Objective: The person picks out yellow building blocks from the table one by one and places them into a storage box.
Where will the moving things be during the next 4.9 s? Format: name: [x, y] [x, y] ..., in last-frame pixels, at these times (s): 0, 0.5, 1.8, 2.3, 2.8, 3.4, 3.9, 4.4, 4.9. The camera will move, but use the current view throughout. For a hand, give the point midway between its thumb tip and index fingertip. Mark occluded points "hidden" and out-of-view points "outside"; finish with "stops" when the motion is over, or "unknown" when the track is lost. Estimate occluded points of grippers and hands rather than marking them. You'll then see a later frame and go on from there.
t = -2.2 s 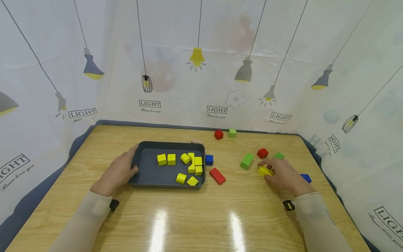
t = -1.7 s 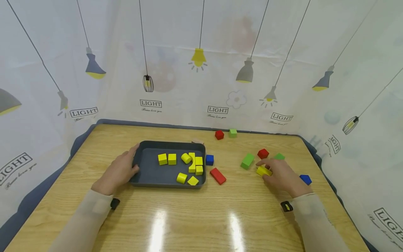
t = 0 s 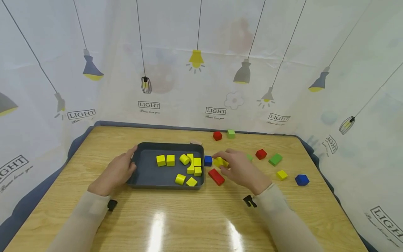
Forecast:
long yellow rectangular block: [221, 163] [198, 163] [163, 177] stops
right hand: [216, 162] [195, 162] [162, 174] [162, 174] [175, 170] [205, 166] [228, 166] [249, 165] [266, 166]

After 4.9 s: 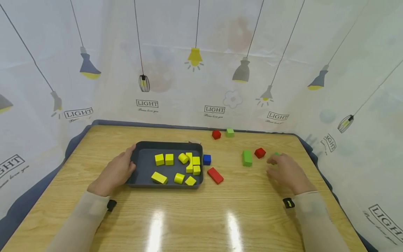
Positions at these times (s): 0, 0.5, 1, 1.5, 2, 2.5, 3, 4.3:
small yellow square block: [280, 172] [280, 171] [280, 171] [279, 172] [277, 170] [269, 168] [257, 168] [219, 164]
right hand: [264, 165] [270, 170] [272, 170] [272, 171] [270, 169] [263, 166] [251, 167] [215, 163]

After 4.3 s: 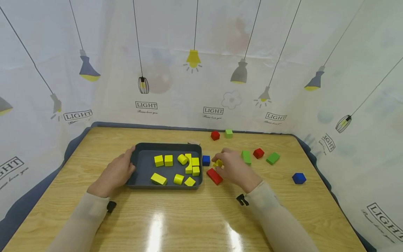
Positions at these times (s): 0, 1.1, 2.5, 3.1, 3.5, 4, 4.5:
small yellow square block: [218, 164] [193, 164] [171, 167] [172, 171] stops
right hand: [214, 164] [191, 163] [171, 167] [169, 169] [170, 168] [184, 165] unknown

